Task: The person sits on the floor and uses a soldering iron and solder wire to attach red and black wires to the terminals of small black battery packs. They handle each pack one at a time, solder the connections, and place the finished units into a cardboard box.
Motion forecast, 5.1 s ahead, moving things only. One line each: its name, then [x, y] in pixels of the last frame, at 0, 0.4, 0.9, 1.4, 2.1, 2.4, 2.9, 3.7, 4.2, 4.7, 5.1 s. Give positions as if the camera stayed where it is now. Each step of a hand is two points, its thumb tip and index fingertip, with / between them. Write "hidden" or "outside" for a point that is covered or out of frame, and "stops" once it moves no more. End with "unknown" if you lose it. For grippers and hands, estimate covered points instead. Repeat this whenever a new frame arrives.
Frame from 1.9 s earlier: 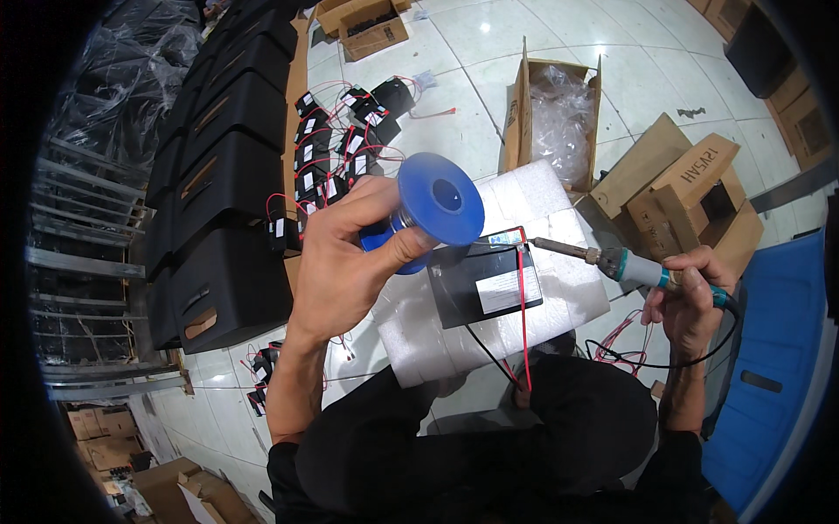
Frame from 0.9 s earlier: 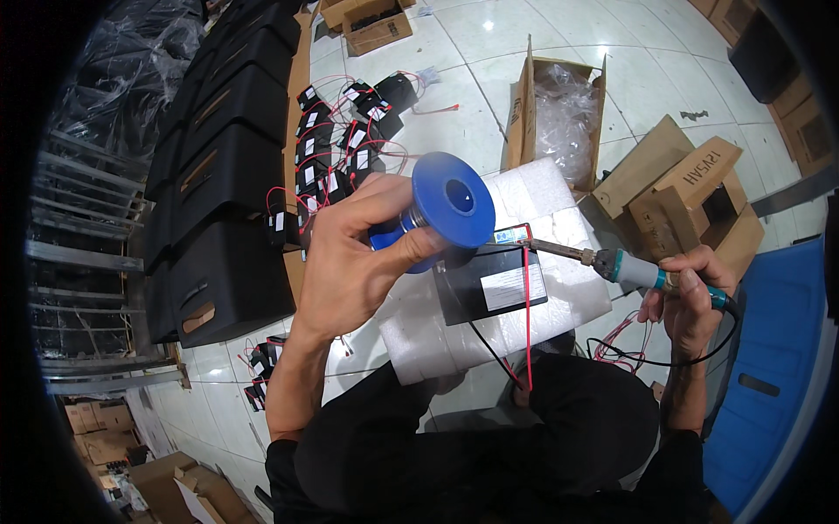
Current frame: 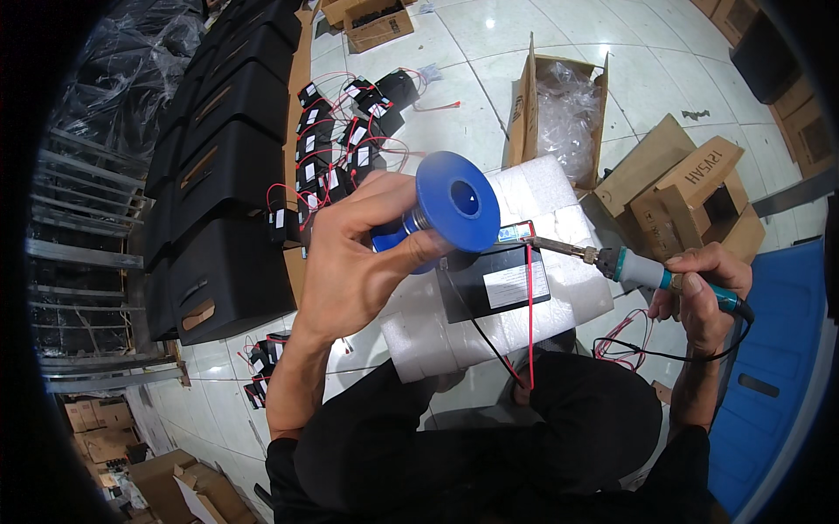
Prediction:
blue spool of solder wire: [437, 214] [440, 214] [443, 218] [445, 217] [404, 203] [358, 244] [402, 296] [395, 293] stops
red and black wire lead: [531, 334] [531, 334] [531, 334] [531, 334] [531, 334] [531, 334] [531, 334] [551, 339] [559, 357] [518, 308] [500, 326]
left hand: [456, 245]/[449, 207] [460, 247]/[451, 206] [461, 248]/[455, 214] [463, 248]/[455, 214] [410, 225]/[399, 188] [363, 243]/[351, 219] [417, 307]/[396, 258] [555, 348]/[533, 337] [574, 360]/[572, 382] [508, 314]/[508, 304] [506, 301]/[503, 308]
right hand: [688, 278]/[671, 268] [688, 276]/[671, 265] [688, 276]/[671, 266] [688, 277]/[672, 266] [687, 274]/[671, 265] [687, 272]/[672, 263] [690, 268]/[672, 260] [693, 262]/[673, 254] [691, 265]/[672, 258] stops

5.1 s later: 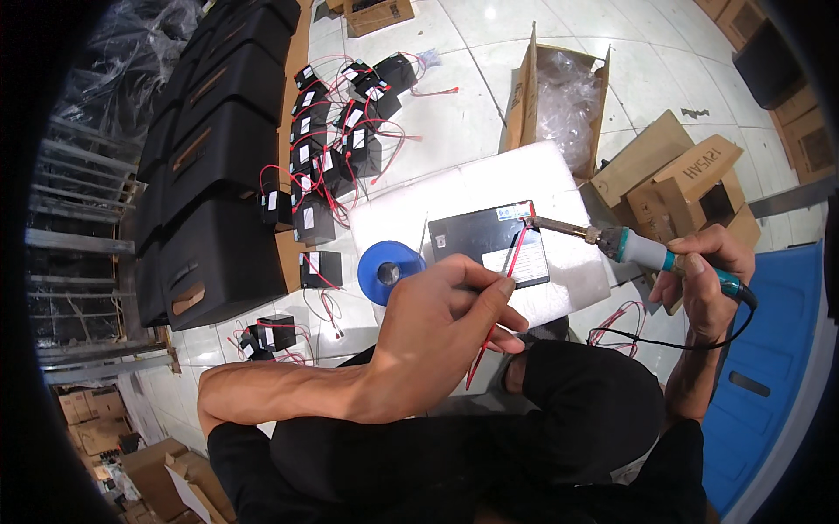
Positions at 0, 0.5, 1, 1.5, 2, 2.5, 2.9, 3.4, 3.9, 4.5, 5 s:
teal and grey soldering iron: [640, 249] [638, 251] [638, 251] [639, 252] [640, 252] [645, 246] [646, 246] [655, 248] [656, 249] [659, 251] [662, 254]
left hand: [504, 283]/[500, 291] [511, 277]/[505, 293] [516, 275]/[508, 294] [522, 275]/[515, 297] [527, 275]/[519, 295] unknown
right hand: [690, 258]/[673, 247] [686, 260]/[669, 251] [686, 261]/[670, 251] [689, 263]/[673, 250] [689, 261]/[673, 248] [699, 258]/[681, 247] [701, 257]/[683, 246] [708, 257]/[687, 246] [708, 258]/[687, 248] [710, 263]/[689, 252] [711, 267]/[690, 256]

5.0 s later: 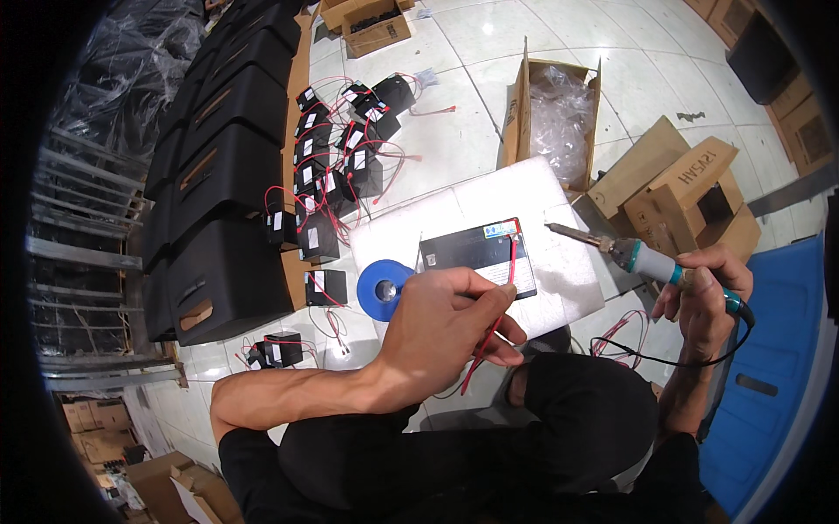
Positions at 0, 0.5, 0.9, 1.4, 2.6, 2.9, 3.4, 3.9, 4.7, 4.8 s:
teal and grey soldering iron: [652, 262] [682, 292] [698, 318] [749, 327] [772, 305] [760, 314] [760, 324] [750, 336] [733, 351] [734, 349]
red and black wire lead: [496, 325] [510, 324] [507, 330] [502, 361] [532, 327] [524, 329] [507, 315] [496, 324] [478, 408] [476, 413]
left hand: [510, 290]/[509, 310] [515, 311]/[508, 321] [516, 309]/[502, 309] [480, 374]/[458, 361] [437, 341]/[437, 348] [425, 348]/[432, 346] [416, 322]/[421, 332] [408, 301]/[414, 298] [388, 371]/[377, 369] [389, 387]/[379, 387]
right hand: [702, 272]/[681, 262] [725, 310]/[705, 299] [734, 339]/[716, 328] [773, 364]/[760, 337] [764, 368]/[783, 335] [770, 387]/[781, 344] [774, 389]/[773, 334] [767, 390]/[771, 348] [764, 388]/[756, 355] [765, 388]/[757, 355]

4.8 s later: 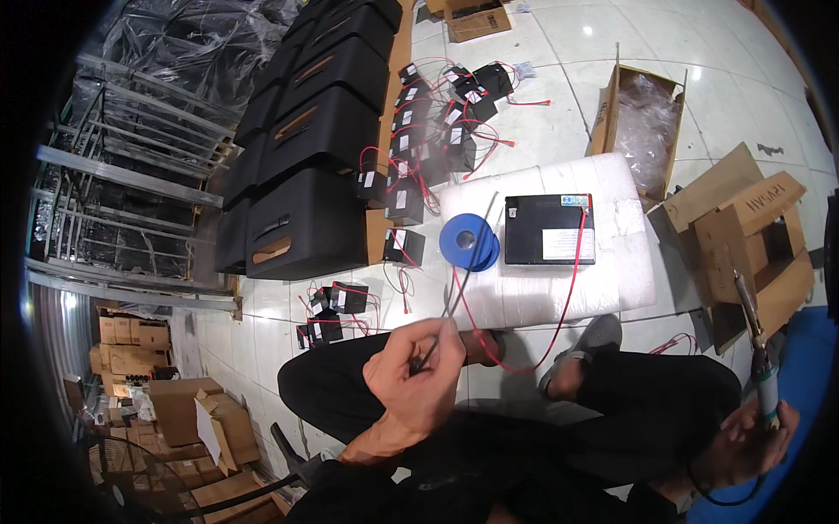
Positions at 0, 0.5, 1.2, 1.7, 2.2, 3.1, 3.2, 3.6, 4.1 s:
red and black wire lead: [519, 369] [525, 379] [530, 379] [531, 376] [531, 372] [524, 360] [520, 358] [492, 361] [469, 323]
left hand: [448, 326]/[439, 323] [438, 357]/[431, 352] [446, 355]/[439, 352] [457, 357]/[451, 354] [470, 349]/[465, 324] [471, 249]/[484, 241] [475, 242]/[486, 239] [469, 280]/[471, 251] [470, 235]/[475, 213]
right hand: [782, 431]/[783, 393] [776, 448]/[782, 406] [777, 446]/[779, 404] [779, 445]/[779, 400] [776, 445]/[781, 401] [766, 428]/[791, 407] [773, 434]/[790, 400] [780, 439]/[786, 395] [767, 422]/[790, 405]

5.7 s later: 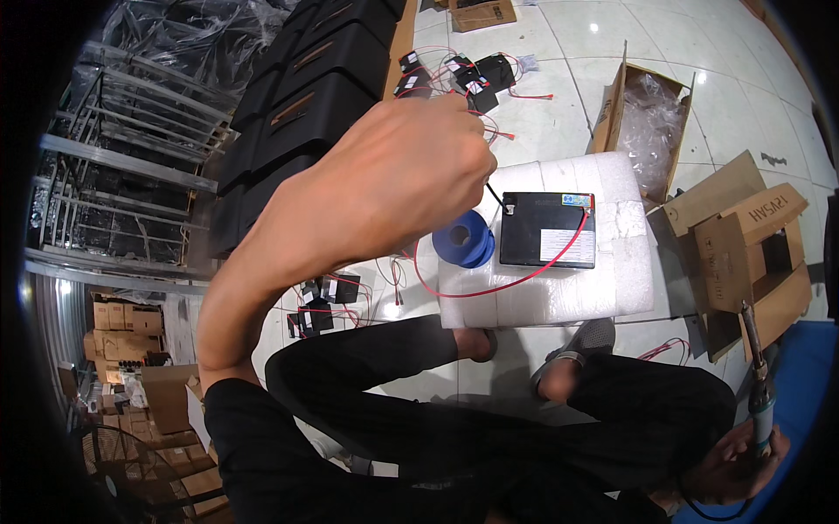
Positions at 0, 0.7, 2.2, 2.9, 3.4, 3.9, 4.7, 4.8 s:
blue spool of solder wire: [463, 238] [463, 238] [463, 238] [422, 192] [432, 203] stops
teal and grey soldering iron: [762, 411] [761, 407] [759, 252] [681, 219] [658, 226] [652, 230] stops
red and black wire lead: [452, 296] [481, 328] [495, 342] stops
left hand: [461, 184]/[465, 167] [477, 268]/[476, 244] [449, 285]/[452, 195] [437, 234]/[442, 194] [444, 231]/[462, 205] [450, 232]/[467, 210] [455, 239]/[466, 218] [455, 240]/[466, 219]
right hand: [763, 447]/[772, 424] [754, 436]/[769, 424] [811, 259]/[786, 247] [740, 197]/[712, 207] [715, 206]/[691, 216] [704, 211]/[683, 219] [698, 228]/[685, 231] [699, 226]/[685, 231]

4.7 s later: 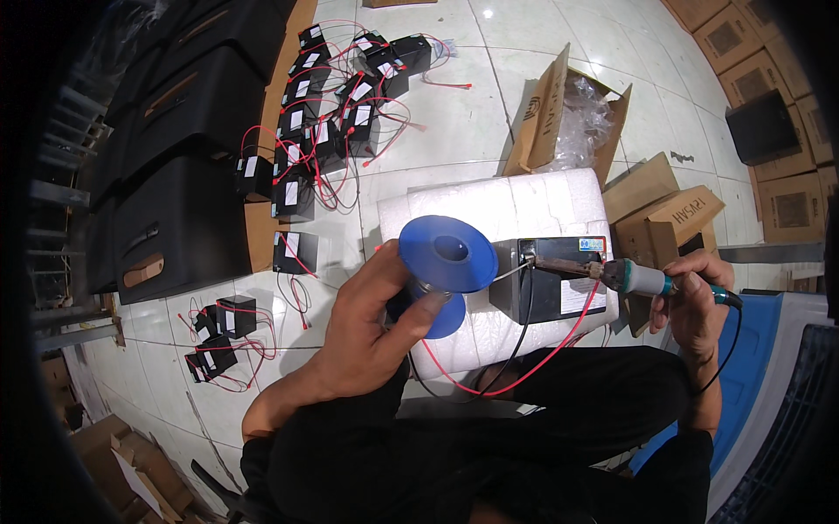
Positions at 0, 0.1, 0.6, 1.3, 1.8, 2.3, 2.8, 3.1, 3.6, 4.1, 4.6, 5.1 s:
blue spool of solder wire: [440, 272] [442, 272] [422, 264] [413, 275] [433, 273] [438, 274] [443, 273] [443, 273] [446, 268] [406, 262] [413, 264] [416, 265]
left hand: [439, 301]/[445, 270] [439, 303]/[445, 271] [419, 287]/[428, 257] [405, 302]/[406, 248] [427, 298]/[429, 251] [432, 302]/[434, 257] [437, 306]/[437, 264] [438, 303]/[440, 265] [442, 299]/[445, 263] [405, 288]/[403, 239] stops
right hand: [685, 276]/[666, 273] [686, 275]/[667, 272] [687, 274]/[667, 273] [686, 284]/[669, 274] [687, 274]/[666, 271] [681, 295]/[664, 289] stops

